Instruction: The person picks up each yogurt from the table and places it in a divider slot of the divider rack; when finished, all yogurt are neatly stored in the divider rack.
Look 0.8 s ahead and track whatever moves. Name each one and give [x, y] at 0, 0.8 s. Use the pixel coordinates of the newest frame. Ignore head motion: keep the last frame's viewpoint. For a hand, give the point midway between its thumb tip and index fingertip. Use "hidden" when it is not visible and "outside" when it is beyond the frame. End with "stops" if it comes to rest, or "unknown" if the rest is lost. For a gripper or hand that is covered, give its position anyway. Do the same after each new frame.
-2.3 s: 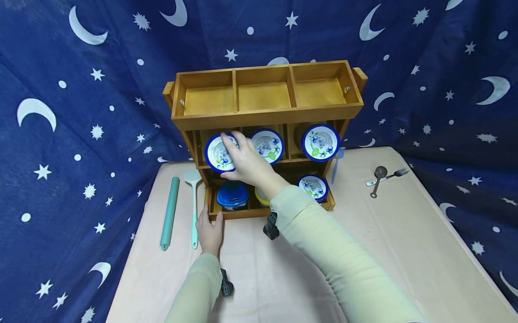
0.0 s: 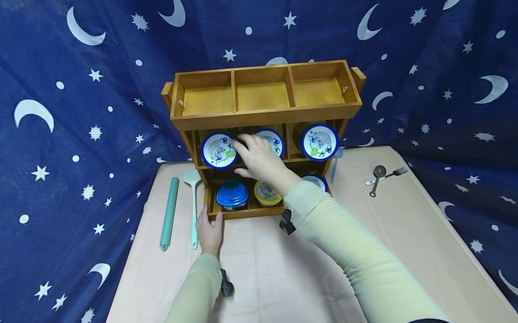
right hand: [237, 157] [248, 158]

